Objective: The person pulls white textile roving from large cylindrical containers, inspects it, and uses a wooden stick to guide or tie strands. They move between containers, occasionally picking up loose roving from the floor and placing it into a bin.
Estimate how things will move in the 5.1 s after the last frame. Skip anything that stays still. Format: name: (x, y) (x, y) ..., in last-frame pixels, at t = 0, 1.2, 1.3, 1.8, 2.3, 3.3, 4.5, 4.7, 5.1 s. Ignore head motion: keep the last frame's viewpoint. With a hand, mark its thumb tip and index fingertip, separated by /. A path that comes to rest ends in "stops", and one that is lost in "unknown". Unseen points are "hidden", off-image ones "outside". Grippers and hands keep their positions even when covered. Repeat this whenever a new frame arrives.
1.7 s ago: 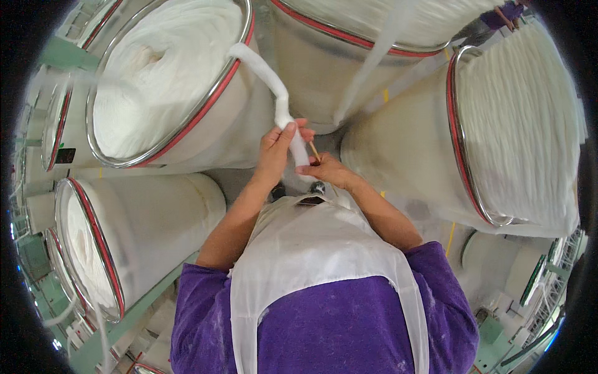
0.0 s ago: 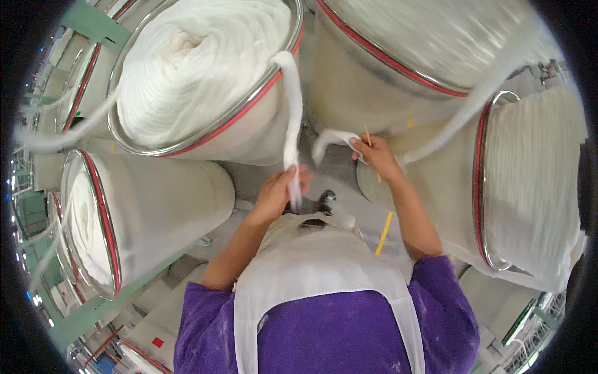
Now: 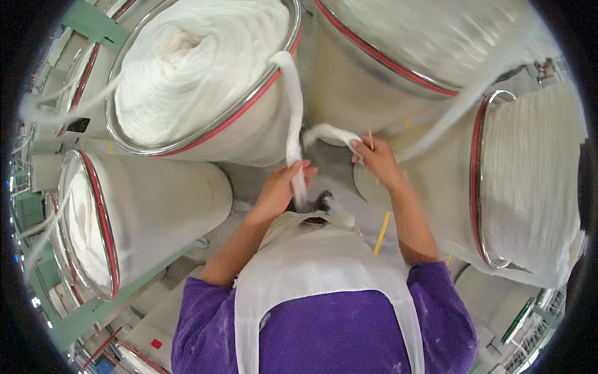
thin wooden stick: (373, 148) (383, 158) (386, 158) (367, 172) (405, 139) (378, 100) (358, 97) (342, 88) hidden
short white roving tail: (296, 114) (308, 105) (309, 104) (316, 94) (331, 101) (329, 105) (310, 109) (302, 104) (299, 115)
long white roving strand: (439, 129) (421, 106) (422, 103) (422, 101) (450, 77) (447, 76) (436, 87) (434, 89) (389, 117)
left hand: (296, 162)/(308, 166) (331, 150)/(341, 140) (328, 147)/(340, 139) (347, 158)/(352, 131) (364, 160)/(378, 147) (368, 184)/(378, 175) (352, 161)/(362, 161) (347, 155)/(356, 156) (317, 161)/(328, 172)
right hand: (357, 148)/(356, 155) (348, 164)/(358, 150) (352, 164)/(361, 151) (347, 176)/(341, 178) (419, 102)/(374, 113) (361, 135)/(362, 109) (341, 112)/(345, 105) (331, 108)/(330, 99) (466, 63)/(455, 54)

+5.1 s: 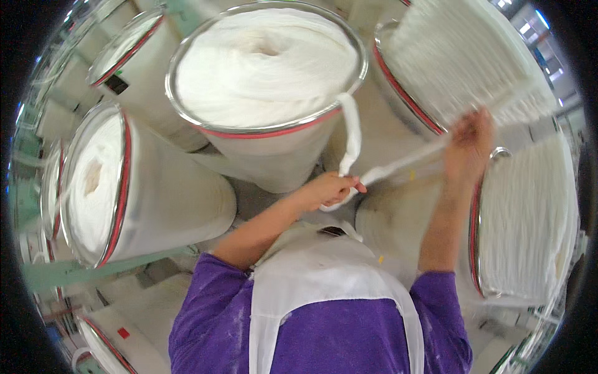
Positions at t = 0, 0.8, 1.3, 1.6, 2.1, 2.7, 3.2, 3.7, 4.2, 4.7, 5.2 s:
short white roving tail: (353, 138) (330, 142) stops
long white roving strand: (416, 156) (431, 136) stops
large red-rimmed roving can: (149, 192) (149, 192) (143, 201) (141, 198) (149, 216) (173, 248) (175, 259) (181, 253) (160, 286) (152, 283) (143, 296)
coiled pile of white roving: (95, 182) (95, 182) (95, 182) (95, 182) (95, 182) (95, 182) (95, 182) (170, 201) (172, 186) (163, 185) (172, 159)
left hand: (357, 180)/(362, 192) (259, 227)/(250, 217) (110, 252)/(98, 251) (103, 250)/(74, 255) (129, 259)/(118, 260) (178, 322)/(173, 311) (193, 334)/(197, 313) (204, 312)/(206, 290) (160, 284)/(163, 272) (168, 303)/(173, 293) (136, 260)/(139, 242)
right hand: (480, 117)/(474, 111) (477, 174)/(481, 170) (467, 244)/(470, 242) (451, 311)/(454, 309) (426, 337)/(435, 329) (362, 347)/(369, 344) outside/(336, 372) (277, 368)/(279, 360) (206, 344)/(200, 334) (156, 276)/(151, 261) (185, 327)/(190, 305)

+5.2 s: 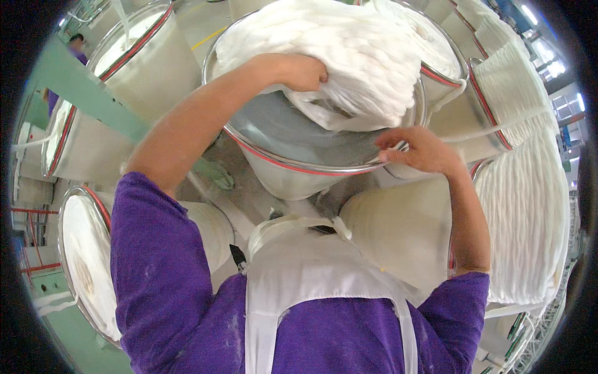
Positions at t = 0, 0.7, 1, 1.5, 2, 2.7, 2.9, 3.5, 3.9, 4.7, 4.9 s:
large red-rimmed roving can: (308, 126) (304, 130) (295, 137) (298, 128) (298, 128) (298, 128) (298, 128) (293, 124) (285, 130) stops
coiled pile of white roving: (322, 61) (302, 97) (292, 107) (296, 82) (304, 67) (298, 72) (300, 67) (303, 72) (301, 85) (295, 80) (298, 54)
left hand: (320, 90)/(321, 82) (239, 102)/(241, 88) (194, 109)/(196, 101) (346, 161)/(342, 151) (350, 105)/(330, 107) (259, 149)/(261, 151) (251, 99)/(261, 97) (250, 94)/(252, 93) (223, 75)/(228, 60) (312, 147)/(304, 141) (308, 102)/(292, 101)
right hand: (385, 158)/(383, 145) (320, 210)/(334, 207) (327, 203)/(331, 194) (317, 137)/(303, 121) (345, 158)/(343, 151) (290, 120)/(309, 123) (310, 135)/(319, 134) (381, 168)/(385, 147) (327, 195)/(335, 193) (289, 205)/(279, 177) (337, 209)/(335, 189)

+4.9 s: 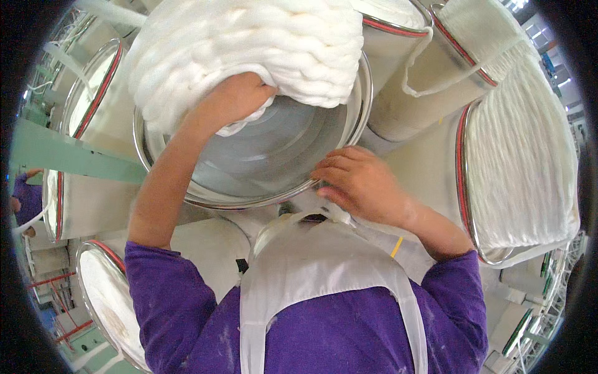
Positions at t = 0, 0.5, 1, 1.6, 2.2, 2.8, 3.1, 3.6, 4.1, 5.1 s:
large red-rimmed roving can: (254, 131) (252, 124) (247, 143) (215, 192) stops
coiled pile of white roving: (248, 51) (242, 49) (247, 71) stops
roving can with red sticker: (121, 290) (121, 290) (121, 290) (164, 371) (156, 332) (166, 278) (159, 269) stops
left hand: (269, 95)/(254, 99) (279, 94)/(271, 94) (220, 257)/(215, 246) (218, 367)/(209, 364) (239, 364)/(233, 361) (224, 365)/(221, 361) (195, 368)/(184, 366) (129, 355)/(117, 364) outside (146, 344)/(146, 338)
right hand: (325, 194)/(318, 175) (272, 162)/(266, 146) (279, 156)/(280, 150) (182, 361)/(178, 353) (156, 298)/(165, 284) (172, 174)/(176, 168) (269, 253)/(262, 252) (188, 347)/(187, 338) (144, 336)/(144, 328) (162, 342)/(162, 336)

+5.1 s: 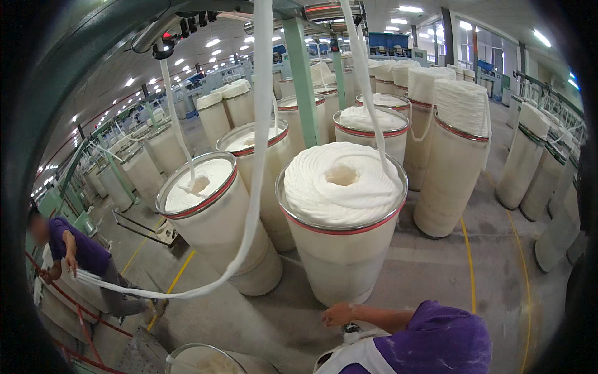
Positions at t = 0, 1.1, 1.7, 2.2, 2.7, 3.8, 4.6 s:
long white roving strand: (229, 271) (229, 271) (229, 271) (229, 271) hidden hidden (76, 341)
left hand: (291, 349)/(288, 346) outside outside outside outside unknown
right hand: (328, 326)/(325, 322) (375, 295)/(369, 293) (315, 302)/(306, 300) (98, 334)/(87, 297) unknown

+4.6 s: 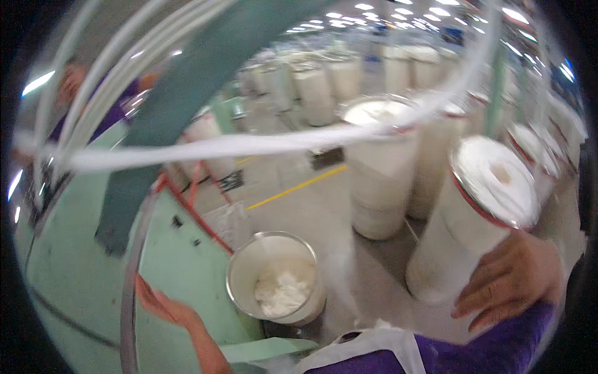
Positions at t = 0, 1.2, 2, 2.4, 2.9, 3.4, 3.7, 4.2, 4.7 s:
left hand: (156, 288)/(143, 275) (535, 261)/(536, 255) (551, 171)/(545, 175) (548, 180)/(543, 183) (549, 165)/(547, 163) (542, 170)/(540, 167) (545, 155)/(542, 151) (546, 143)/(542, 138) (549, 152)/(544, 152)
right hand: (473, 328)/(457, 313) (562, 268)/(561, 264) (566, 191)/(564, 187) (560, 174)/(558, 171) (545, 178)/(540, 178) (551, 167)/(548, 168) (538, 166)/(534, 159) (539, 176)/(538, 176) (560, 171)/(558, 169)

